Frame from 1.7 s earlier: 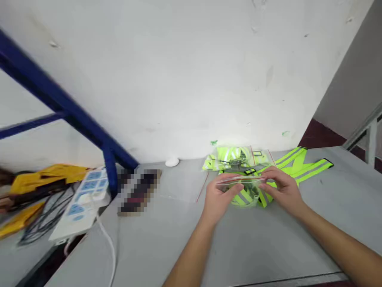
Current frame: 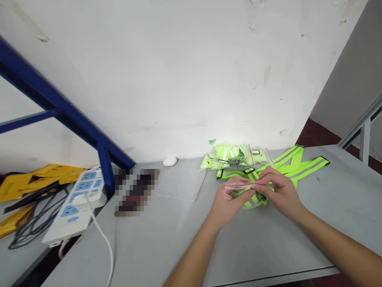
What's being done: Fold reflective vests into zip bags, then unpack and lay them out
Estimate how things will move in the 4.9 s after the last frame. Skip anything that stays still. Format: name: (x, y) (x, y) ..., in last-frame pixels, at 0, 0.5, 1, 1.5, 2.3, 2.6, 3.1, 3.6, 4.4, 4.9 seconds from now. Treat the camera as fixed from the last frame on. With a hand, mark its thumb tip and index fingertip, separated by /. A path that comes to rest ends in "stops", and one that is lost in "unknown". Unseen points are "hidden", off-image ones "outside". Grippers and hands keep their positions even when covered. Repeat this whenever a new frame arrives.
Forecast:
left hand: (255, 190)/(254, 188) (257, 192)/(257, 190) (260, 196)/(252, 184) (247, 188)/(243, 182) (252, 189)/(240, 191) (248, 187)/(249, 185) (250, 189)/(249, 189) (249, 189)/(250, 198) (247, 183)/(250, 183) (256, 185)/(250, 185)
right hand: (254, 186)/(256, 190) (254, 188)/(254, 189) (254, 187)/(255, 191) (257, 181)/(259, 183) (257, 182)/(259, 185) (259, 179)/(260, 183) (259, 179)/(260, 183) (259, 179)/(258, 183) (259, 174)/(261, 180) (260, 174)/(260, 180)

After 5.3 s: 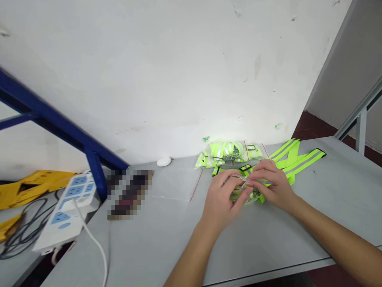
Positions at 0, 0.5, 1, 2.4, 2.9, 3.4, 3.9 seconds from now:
zip bag with folded neon vest: (245, 192) (243, 192) (243, 192) (239, 192) (241, 192) (246, 193) (241, 185)
left hand: (248, 187)/(245, 189) (243, 180)/(230, 165) (244, 180)/(244, 181) (221, 173)/(230, 178) (227, 174)/(231, 178) (240, 180)/(245, 180) (243, 179)/(231, 167)
right hand: (249, 180)/(247, 182) (249, 182)/(248, 183) (249, 180)/(249, 183) (253, 175)/(254, 179) (252, 177)/(254, 180) (250, 181)/(250, 182) (251, 168)/(248, 178)

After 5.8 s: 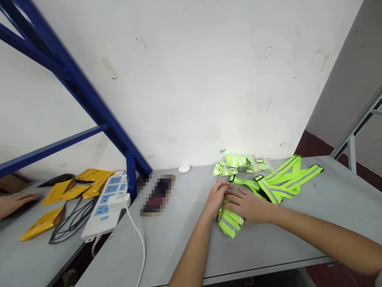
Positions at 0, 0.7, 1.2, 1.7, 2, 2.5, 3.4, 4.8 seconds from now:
zip bag with folded neon vest: (231, 217) (252, 162) (252, 164) (257, 161) stops
neon reflective strap vest: (278, 184) (278, 184) (278, 184) (278, 184) (277, 183) (277, 187) (284, 189) (292, 194)
left hand: (228, 185)/(230, 185) (225, 182)/(224, 177) (229, 163)/(221, 159) (240, 168)/(239, 162) (261, 190)/(258, 175) (255, 195)/(256, 182) (240, 191)/(242, 186) (246, 190)/(247, 180)
right hand: (238, 218)/(224, 207) (264, 163)/(255, 153) (258, 168)/(251, 156) (270, 174)/(265, 165) (268, 188)/(265, 175) (283, 203)/(282, 183) (326, 223)/(324, 207) (328, 219)/(339, 229)

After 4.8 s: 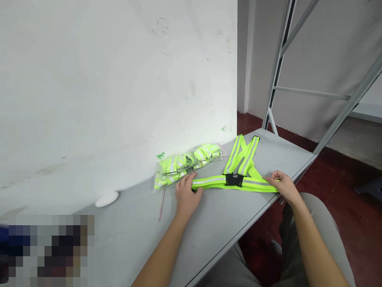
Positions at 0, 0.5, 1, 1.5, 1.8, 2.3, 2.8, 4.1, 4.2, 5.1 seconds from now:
left hand: (199, 187)/(198, 176) (199, 185)/(199, 176) (194, 180)/(191, 174) (192, 181)/(192, 179) (185, 176)/(197, 180) (223, 182)/(220, 175) (225, 188)/(234, 180) (225, 200)/(238, 188) (229, 198)/(238, 188) (232, 191)/(237, 188)
right hand: (265, 178)/(273, 180) (282, 177)/(288, 172) (277, 181)/(281, 178) (251, 182)/(258, 171) (228, 190)/(220, 185) (231, 194)/(220, 182) (235, 191)/(232, 177) (249, 199)/(242, 185) (245, 203)/(241, 186) (248, 195)/(243, 182)

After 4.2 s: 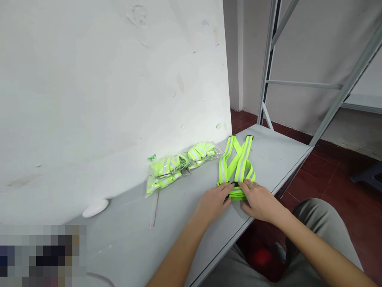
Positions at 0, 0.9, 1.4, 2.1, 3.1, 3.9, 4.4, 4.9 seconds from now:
neon reflective strap vest: (236, 171) (235, 172) (232, 173) (234, 178) (235, 179) (236, 183) (235, 183) (238, 183)
left hand: (227, 197)/(235, 186) (230, 190)/(234, 186) (238, 195)/(237, 182) (234, 184)/(230, 186) (232, 201)/(238, 184) (229, 208)/(237, 195) stops
right hand: (244, 200)/(238, 183) (246, 192)/(240, 180) (235, 193)/(239, 191) (234, 190)/(239, 188) (252, 173)/(250, 171) (239, 160)/(240, 167) (228, 159)/(235, 156) (227, 163)/(236, 161)

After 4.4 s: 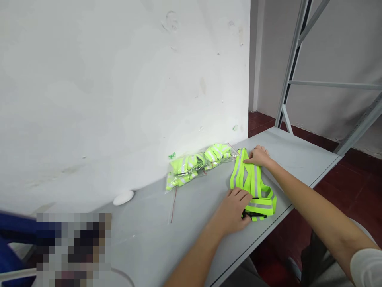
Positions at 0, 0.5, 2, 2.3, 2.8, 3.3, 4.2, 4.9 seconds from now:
left hand: (247, 214)/(254, 203) (246, 213)/(253, 201) (253, 215)/(259, 200) (249, 211)/(256, 196) (252, 210)/(256, 189) (252, 200)/(249, 194) (257, 205)/(251, 188) (255, 202)/(253, 187)
right hand: (244, 162)/(251, 160) (242, 165)/(251, 164) (253, 149)/(256, 154) (253, 146)/(255, 150) (261, 223)/(255, 204) (264, 188)/(267, 197) (257, 197)/(259, 186) (261, 200)/(260, 186)

